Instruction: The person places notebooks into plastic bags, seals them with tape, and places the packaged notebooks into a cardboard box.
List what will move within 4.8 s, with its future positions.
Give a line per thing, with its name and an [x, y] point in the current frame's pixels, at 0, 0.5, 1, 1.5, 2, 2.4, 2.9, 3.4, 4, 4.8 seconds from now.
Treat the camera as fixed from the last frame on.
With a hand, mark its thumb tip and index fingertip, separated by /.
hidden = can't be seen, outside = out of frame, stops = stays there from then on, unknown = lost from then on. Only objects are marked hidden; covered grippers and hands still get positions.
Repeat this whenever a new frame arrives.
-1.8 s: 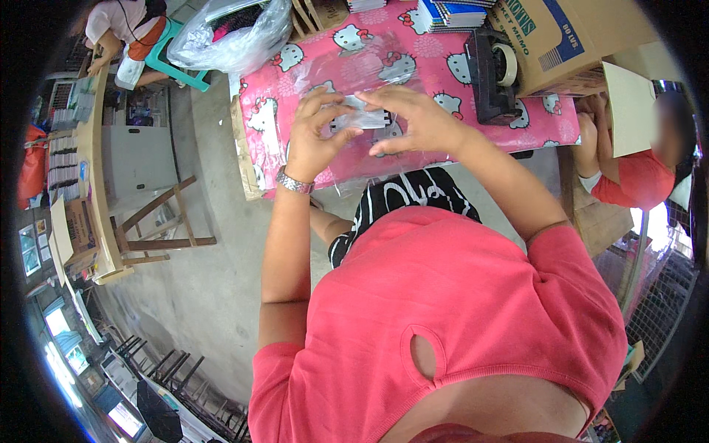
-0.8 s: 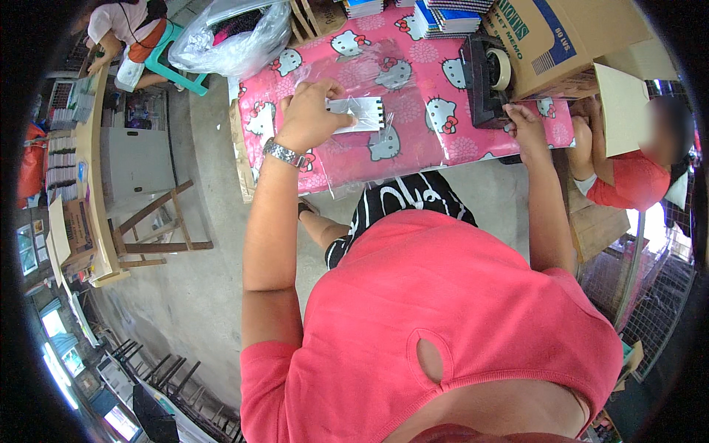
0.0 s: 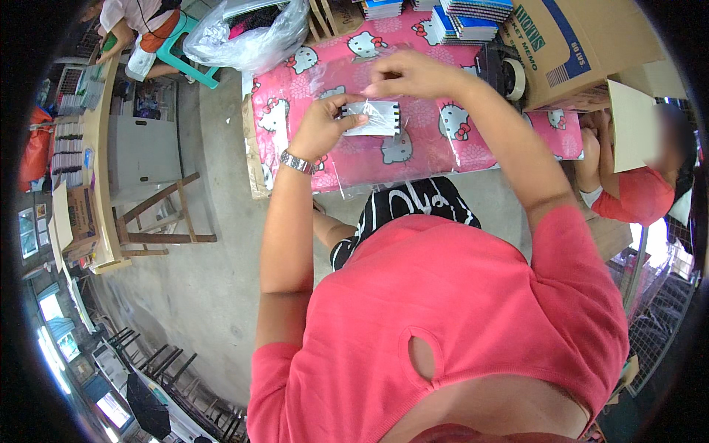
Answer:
purple notebook stack in clear plastic: [371, 117] [377, 118] [350, 122] [369, 134] stops
left hand: [366, 122]/[363, 106] [366, 125]/[367, 100] [375, 169]/[380, 169] [363, 151]/[342, 119] [311, 156]/[322, 138] [352, 156]/[357, 144] [398, 170]/[377, 143] [403, 178]/[395, 137] [403, 174]/[395, 136] [363, 158]/[360, 141]
right hand: [372, 94]/[393, 90] [372, 109]/[382, 114] [351, 146]/[326, 95] [384, 147]/[383, 100] [412, 136]/[401, 127] [396, 169]/[373, 150] [516, 108]/[521, 102] [525, 136]/[523, 133] [367, 128]/[384, 121] [368, 125]/[365, 106]

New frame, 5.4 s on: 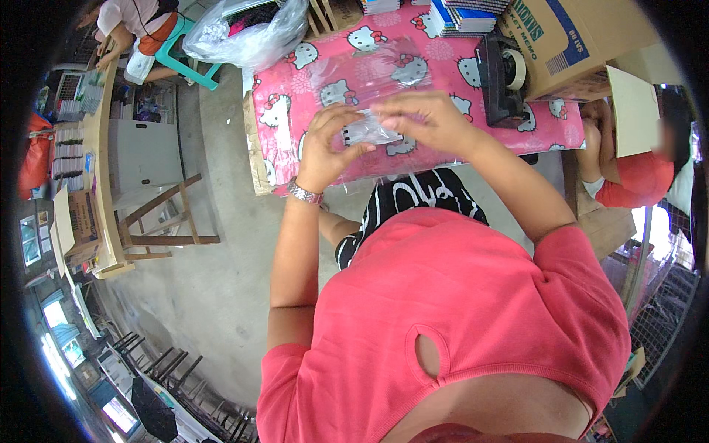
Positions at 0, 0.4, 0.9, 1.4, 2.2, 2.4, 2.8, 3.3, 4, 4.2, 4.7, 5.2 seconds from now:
purple notebook stack in clear plastic: [370, 128] [365, 125] [371, 127] [372, 124] [372, 125] [371, 125] [372, 126] [280, 114] [265, 116] [262, 123] [266, 120] [267, 117]
left hand: [372, 149]/[360, 119] [367, 143]/[359, 131] [359, 135]/[349, 130] [360, 132]/[353, 109] [361, 127]/[355, 110] [362, 126]/[357, 111] [372, 151]/[336, 108] [276, 105]/[275, 103] [250, 113]/[238, 107] [226, 115]/[234, 120] [232, 105]/[250, 111] [312, 118]/[293, 109]
right hand: [388, 132]/[374, 112] [379, 142]/[364, 96] [460, 87]/[461, 68] [524, 113]/[523, 113] [363, 119]/[374, 94] [372, 118]/[379, 94] [395, 117]/[390, 106] [311, 121]/[308, 87] [429, 52]/[431, 40] [332, 108]/[329, 98] [262, 104]/[265, 106] [448, 37]/[449, 30]

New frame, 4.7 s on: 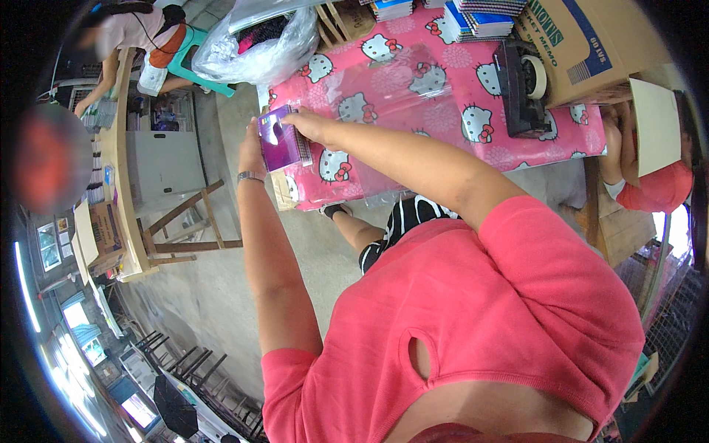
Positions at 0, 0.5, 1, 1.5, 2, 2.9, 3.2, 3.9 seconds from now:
blue spiral notebook stack: [491, 3] [491, 3] outside [456, 2] [409, 157] [407, 158] [409, 144] [401, 105]
left hand: [249, 122]/[268, 126] [330, 133]/[310, 124] [347, 128]/[327, 116] [343, 138]/[323, 119] [402, 181]/[387, 136] [400, 179]/[387, 143] [385, 166]/[383, 134] [373, 93]/[367, 87]
right hand: [279, 122]/[282, 122] [461, 44]/[461, 35] outside outside [425, 175]/[421, 124] [427, 179]/[411, 134] [428, 149]/[420, 108] [425, 99]/[432, 104]

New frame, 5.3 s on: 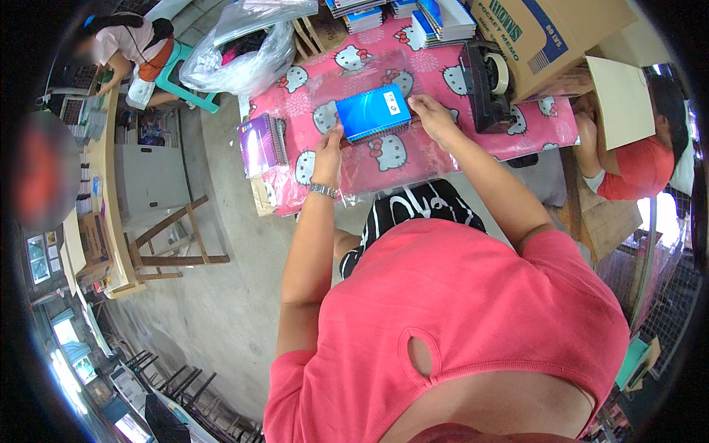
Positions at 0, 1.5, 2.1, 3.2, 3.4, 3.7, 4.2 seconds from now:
left hand: [337, 127]/[345, 126] [372, 199]/[369, 193] [378, 193]/[365, 189] [400, 157]/[391, 124] [400, 156]/[389, 122] [401, 154]/[389, 120] [407, 155]/[390, 119]
right hand: [410, 100]/[407, 102] [422, 181]/[422, 175] [419, 177]/[426, 169] [407, 88]/[405, 80] [356, 89]/[360, 85] [336, 102]/[353, 99] [360, 70]/[362, 67]

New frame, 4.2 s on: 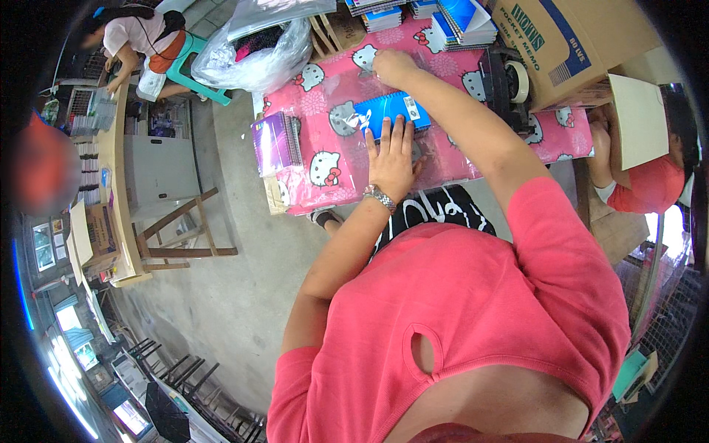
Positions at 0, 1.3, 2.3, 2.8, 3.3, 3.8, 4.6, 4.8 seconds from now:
right hand: [377, 71]/[379, 67] [381, 65]/[382, 61] [403, 63]/[408, 61] [411, 55]/[416, 56] [408, 56]/[406, 54] [385, 74]/[381, 62] [407, 104]/[402, 101] [409, 109]/[402, 104]

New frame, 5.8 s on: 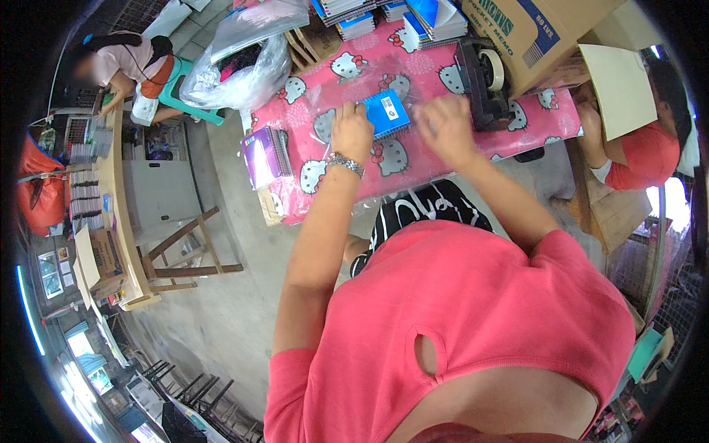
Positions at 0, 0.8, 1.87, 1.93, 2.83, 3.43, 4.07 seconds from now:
blue spiral notebook stack: [374, 115] [374, 115] [373, 115] [371, 116] [373, 116] [380, 111] [384, 101]
clear plastic wrapping sheet: [377, 128] [377, 122] [376, 119] [374, 120] [375, 118] [382, 114] [387, 104]
left hand: [365, 121]/[361, 108] [375, 119]/[367, 125] [376, 144]/[367, 118] [377, 143]/[367, 118] [380, 143]/[371, 119] [369, 167]/[350, 141] [372, 269]/[378, 267]
right hand: [415, 124]/[415, 115] [371, 165]/[371, 126] [467, 127]/[463, 130] [441, 121]/[437, 126] [383, 119]/[395, 99] [394, 110]/[409, 95] [396, 95]/[408, 87]

